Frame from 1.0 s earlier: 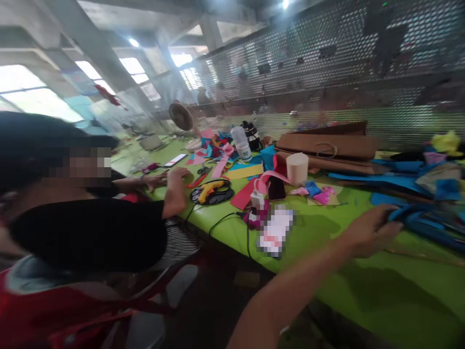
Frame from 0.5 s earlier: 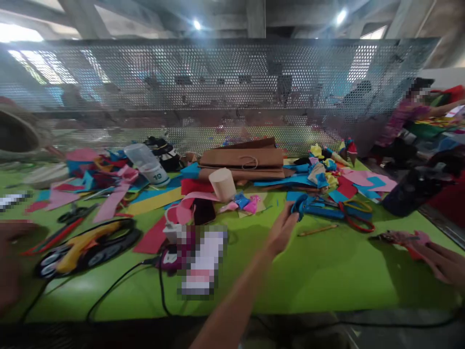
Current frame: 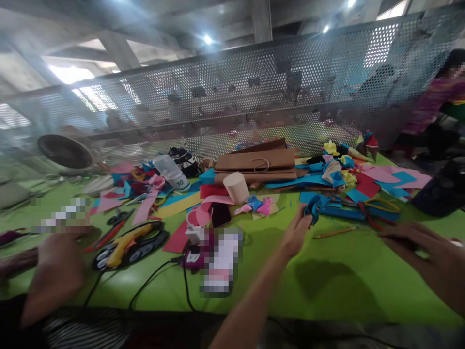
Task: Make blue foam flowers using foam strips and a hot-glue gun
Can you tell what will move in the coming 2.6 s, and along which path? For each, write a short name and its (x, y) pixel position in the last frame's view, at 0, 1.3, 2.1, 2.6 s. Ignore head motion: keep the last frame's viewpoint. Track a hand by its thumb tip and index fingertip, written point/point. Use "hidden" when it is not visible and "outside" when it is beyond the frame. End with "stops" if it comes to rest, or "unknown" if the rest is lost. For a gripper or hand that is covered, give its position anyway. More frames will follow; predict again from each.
right hand: (376, 242)/(368, 236) (322, 226)/(317, 227) (322, 227)/(318, 227) (320, 229)/(321, 226)

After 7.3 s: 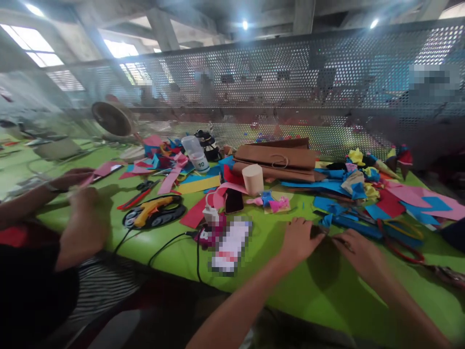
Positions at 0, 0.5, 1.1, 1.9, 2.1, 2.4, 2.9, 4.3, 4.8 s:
blue foam flower on brown cone: (325, 225) (318, 216) (325, 219) (326, 219) (329, 221) (329, 221) (331, 221) (327, 220) (319, 225)
left hand: (324, 234)/(314, 230) (322, 232)/(317, 219) (322, 234)/(320, 223) (325, 239)/(321, 229) (329, 239)/(323, 231) (329, 240)/(322, 232) (332, 244)/(325, 235) (326, 239)/(321, 220) (320, 239)/(315, 218)
right hand: (335, 239)/(333, 244) (331, 237)/(326, 225) (330, 240)/(326, 228) (340, 233)/(340, 230) (336, 235)/(338, 236) (348, 233)/(345, 236) (349, 232)/(347, 223) unknown

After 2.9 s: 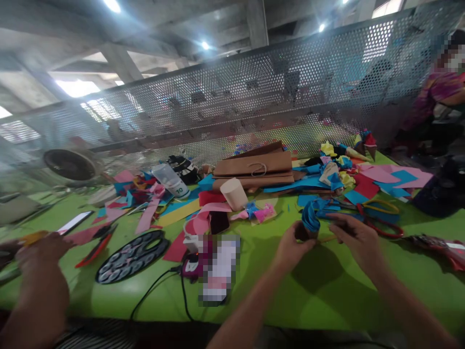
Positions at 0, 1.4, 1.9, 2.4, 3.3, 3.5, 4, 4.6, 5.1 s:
blue foam flower on brown cone: (311, 219) (309, 219) (303, 226) (297, 236) (297, 236) hidden hidden hidden hidden
bright pink clay packet: (265, 213) (265, 213) (265, 213) (278, 211) (306, 207) (307, 210) (304, 214) (309, 214) (299, 213)
left hand: (318, 242)/(311, 234) (313, 237)/(306, 220) (309, 239)/(301, 218) (278, 215)/(271, 207) (308, 209)/(309, 211) (308, 213)/(312, 216) (312, 223)/(314, 221) (310, 226)/(314, 220) (308, 220)/(306, 214)

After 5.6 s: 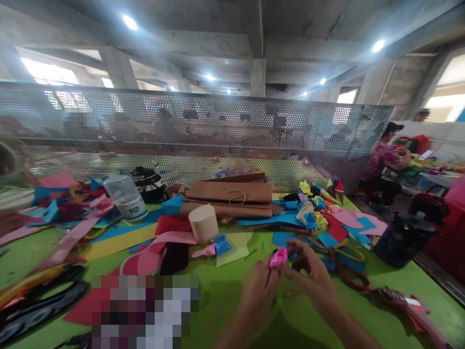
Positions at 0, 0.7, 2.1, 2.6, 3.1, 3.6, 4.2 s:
left hand: (275, 263)/(280, 265) (281, 261)/(288, 268) (285, 265)/(283, 263) (282, 267)/(281, 262) (283, 266)/(280, 262) (274, 257)/(278, 258) (281, 262)/(278, 255)
right hand: (283, 267)/(286, 246) (285, 266)/(287, 264) (288, 270)/(284, 268) (285, 269)/(285, 265) (293, 257)/(296, 254) (289, 261)/(290, 257) (302, 249)/(302, 250)

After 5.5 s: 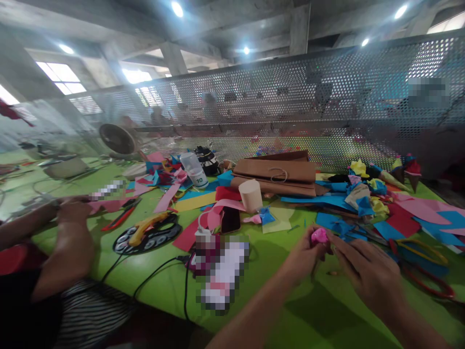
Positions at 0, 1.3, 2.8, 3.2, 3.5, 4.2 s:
bright pink clay packet: (319, 236) (324, 238) (321, 236) (325, 243) (325, 245) (330, 252)
right hand: (338, 253)/(325, 237) (339, 251)/(330, 236) (340, 246)/(339, 239) (339, 246)/(339, 248) (338, 246)/(337, 244) (337, 243)/(339, 249)

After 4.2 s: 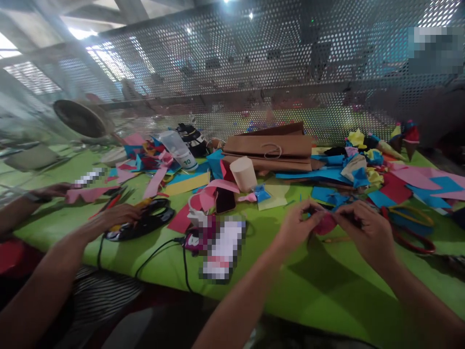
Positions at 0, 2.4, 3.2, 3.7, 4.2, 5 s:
bright pink clay packet: (325, 223) (279, 206) stops
right hand: (333, 215)/(334, 220) (318, 250)/(314, 205) (312, 244)/(306, 204) (304, 255)/(293, 212) (300, 234)/(293, 198) (333, 209)/(327, 193)

